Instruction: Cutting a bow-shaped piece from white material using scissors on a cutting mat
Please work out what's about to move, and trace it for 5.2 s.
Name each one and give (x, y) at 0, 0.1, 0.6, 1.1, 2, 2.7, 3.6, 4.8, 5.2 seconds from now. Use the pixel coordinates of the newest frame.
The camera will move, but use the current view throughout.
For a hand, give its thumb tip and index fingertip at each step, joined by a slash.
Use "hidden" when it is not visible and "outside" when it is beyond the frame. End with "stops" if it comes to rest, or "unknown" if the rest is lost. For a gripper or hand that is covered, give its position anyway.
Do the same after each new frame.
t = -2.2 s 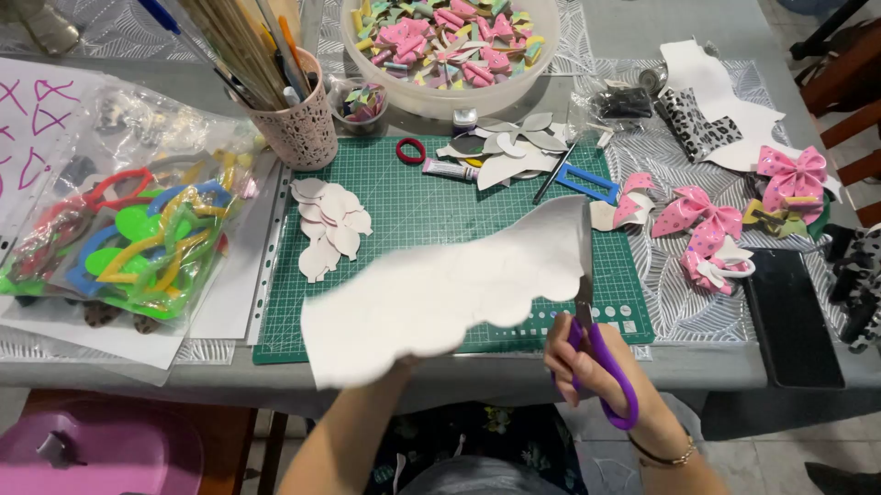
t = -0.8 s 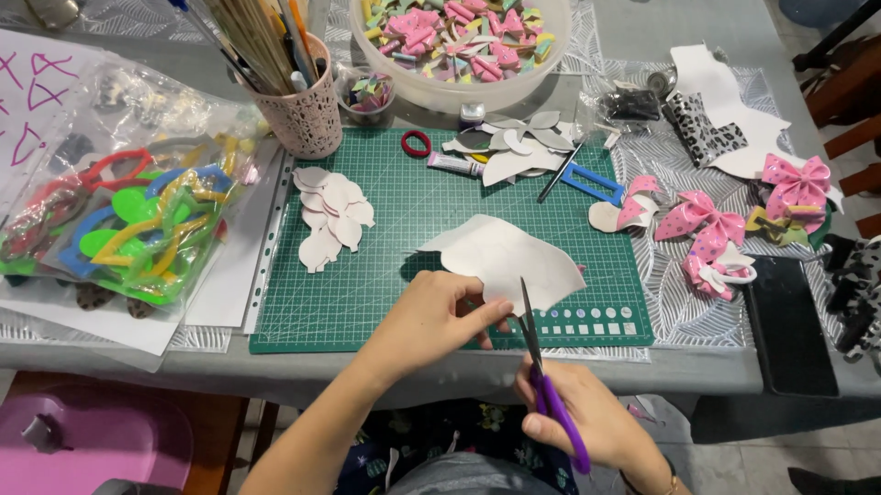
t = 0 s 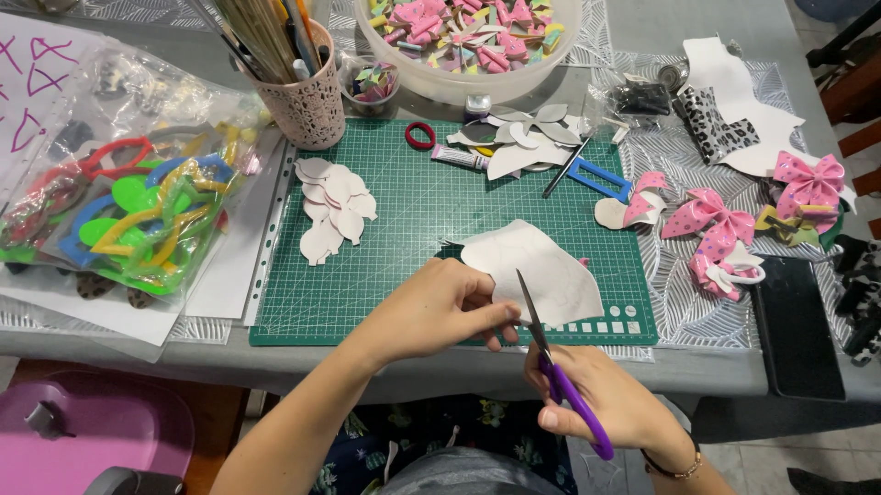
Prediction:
white scalloped sheet of material: (530, 272) (530, 273) (531, 277) (530, 276) (522, 272) (535, 280) (526, 279) (539, 276) (544, 285)
left hand: (520, 313)/(476, 332) (521, 315)/(480, 334) (521, 319)/(513, 340) (521, 320)/(507, 340) (536, 323)/(497, 350) (530, 321)/(511, 261) (526, 323)/(508, 275) (529, 328)/(508, 284) (531, 325)/(508, 247)
right hand: (535, 415)/(549, 397) (534, 415)/(549, 397) (534, 414)/(556, 401) (532, 414)/(559, 405) (528, 406)/(521, 398) (524, 401)/(527, 398) (527, 405)/(526, 398) (540, 414)/(550, 411) (545, 419)/(546, 406)

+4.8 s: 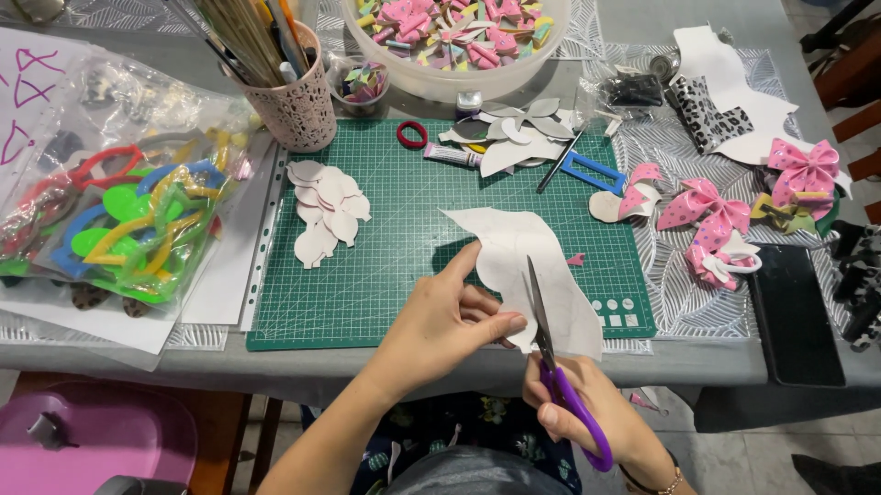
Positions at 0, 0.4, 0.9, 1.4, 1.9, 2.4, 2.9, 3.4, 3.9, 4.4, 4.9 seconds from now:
white scalloped sheet of material: (531, 272) (537, 280) (542, 275) (546, 271) (544, 269) (545, 274) (548, 266) (549, 267) (550, 269) (545, 270) (530, 295)
left hand: (523, 324)/(500, 280) (524, 321)/(500, 243) (524, 326)/(509, 248) (529, 331)/(522, 250) (526, 333)/(521, 246) (522, 330)/(521, 249) (520, 334)/(528, 249) (521, 338)/(536, 252) (523, 344)/(538, 256) (528, 341)/(521, 246) (511, 319)/(494, 302)
right hand: (536, 410)/(547, 407) (541, 415)/(543, 402) (550, 409)/(561, 404) (558, 418)/(551, 403) (552, 418)/(567, 405) (556, 418)/(569, 401) (555, 411)/(573, 390) (567, 413)/(568, 386) (565, 416)/(581, 387) (556, 410)/(576, 391) (527, 410)/(550, 399)

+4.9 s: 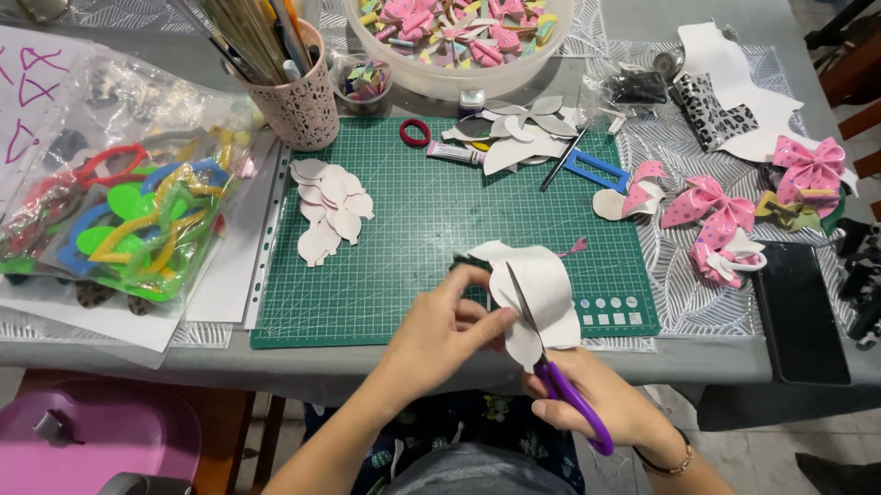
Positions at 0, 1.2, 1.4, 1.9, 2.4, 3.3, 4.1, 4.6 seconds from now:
purple-handled scissors: (545, 362) (533, 372) (534, 374) (534, 373) (534, 374) (537, 382) stops
white scalloped sheet of material: (534, 292) (535, 301) (529, 286) (518, 299) (531, 309) (530, 301) stops
left hand: (514, 315)/(498, 299) (509, 328)/(503, 323) (508, 329)/(511, 325) (484, 310)/(474, 317) (507, 329)/(500, 345) (512, 336)/(508, 348) stops
right hand: (530, 407)/(553, 396) (511, 417)/(533, 408) (510, 421)/(537, 411) (515, 418)/(545, 409) (511, 421)/(535, 414) (511, 424)/(533, 415) (514, 419)/(542, 422) (513, 419)/(539, 424)

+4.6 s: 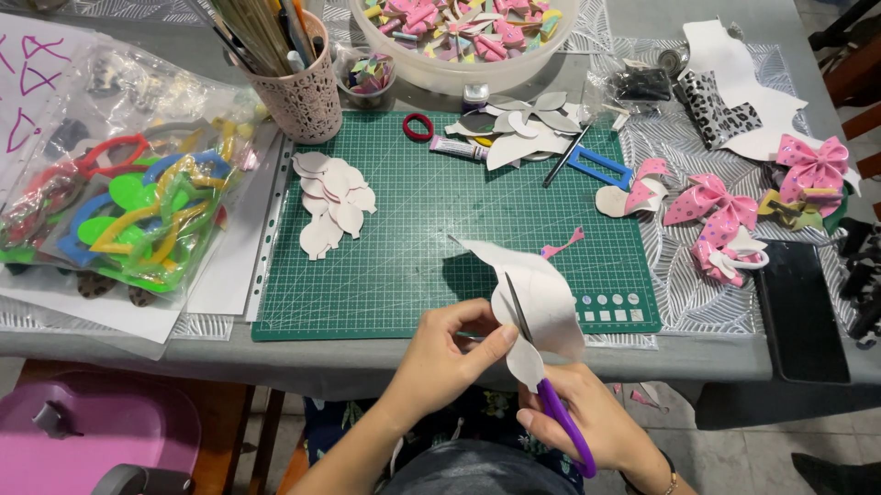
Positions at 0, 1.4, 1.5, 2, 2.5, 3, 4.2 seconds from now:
white scalloped sheet of material: (533, 293) (507, 257) (501, 261) (502, 254) (500, 269) (495, 263) (498, 251)
left hand: (514, 331)/(507, 343) (512, 318)/(493, 340) (511, 320)/(496, 339) (507, 315)/(495, 330) (506, 316)/(496, 338) (506, 315)/(497, 340) (515, 315)/(504, 334)
right hand: (512, 413)/(538, 417) (524, 415)/(532, 398) (516, 409)/(528, 394) (519, 413)/(542, 398) (507, 404)/(520, 396) (510, 403)/(526, 395) (514, 401)/(537, 395)

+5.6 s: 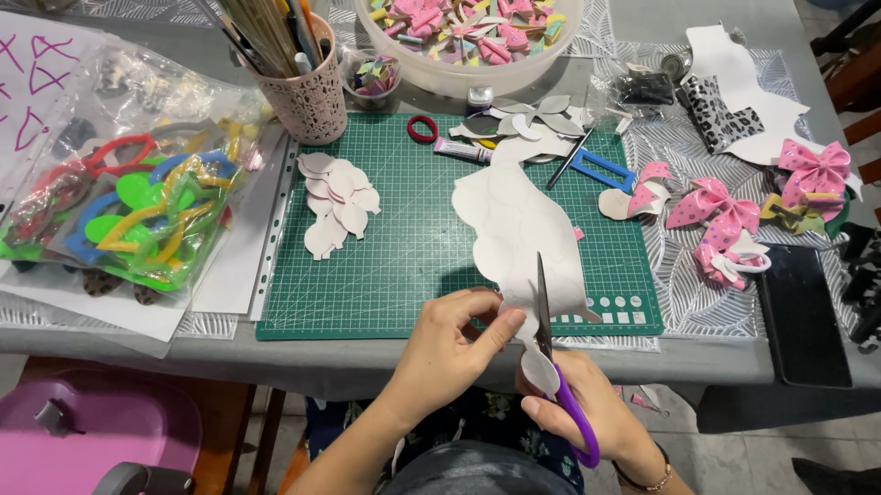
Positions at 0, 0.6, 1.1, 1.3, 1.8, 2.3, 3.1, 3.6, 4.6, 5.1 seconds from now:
purple-handled scissors: (549, 362) (547, 362) (551, 364) (548, 364) (551, 364) (550, 362) (551, 363) (553, 364) (559, 372) (531, 376)
white scalloped sheet of material: (520, 242) (527, 248) (531, 248) (541, 251) (542, 259) (541, 277) (534, 302) (532, 308) (512, 295) (497, 285)
left hand: (520, 312)/(501, 338) (521, 311)/(507, 337) (521, 311)/(508, 339) (523, 310)/(516, 335) (523, 315)/(518, 336) (523, 322)/(520, 339) (513, 323)/(511, 345) (515, 330)/(513, 348) (494, 305)/(507, 322) (477, 310)/(483, 334)
right hand: (520, 399)/(537, 401) (521, 402)/(531, 394) (524, 403)/(558, 401) (521, 406)/(553, 401) (526, 406)/(544, 390) (531, 410)/(549, 398) (536, 412)/(561, 400) (543, 413)/(567, 400) (548, 421)/(572, 407) (516, 423)/(541, 416)

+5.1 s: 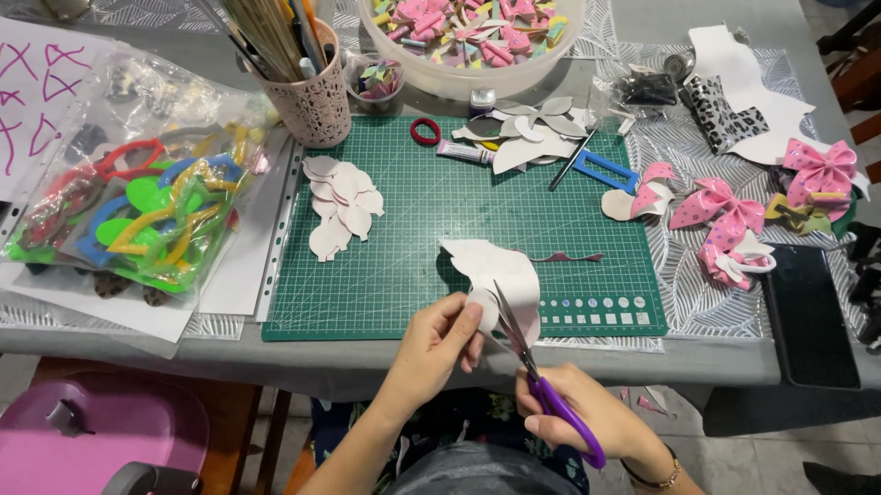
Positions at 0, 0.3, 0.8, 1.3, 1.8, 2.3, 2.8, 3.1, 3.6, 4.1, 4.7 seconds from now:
purple-handled scissors: (534, 375) (532, 373) (526, 373) (526, 374) (518, 385) (519, 389) stops
white scalloped sheet of material: (500, 285) (504, 273) (518, 287) (522, 306) (521, 301) (515, 304) (516, 302) (519, 298) stops
left hand: (480, 309)/(486, 333) (496, 332)/(496, 365) (498, 332)/(490, 338) (502, 331)/(497, 337) (500, 344)/(497, 351) (500, 349)/(497, 357) (500, 341)/(494, 349) (505, 342)/(500, 352) (508, 344)/(504, 352) (511, 348)/(510, 357) (509, 349)/(513, 352)
right hand: (519, 422)/(544, 415) (513, 420)/(526, 411) (505, 421)/(528, 411) (504, 419)/(527, 414) (490, 422)/(501, 436) (498, 430)/(507, 430) (496, 428)/(523, 431) (495, 429)/(524, 421) (502, 428)/(529, 426) (502, 423)/(528, 422) (503, 420)/(531, 422)

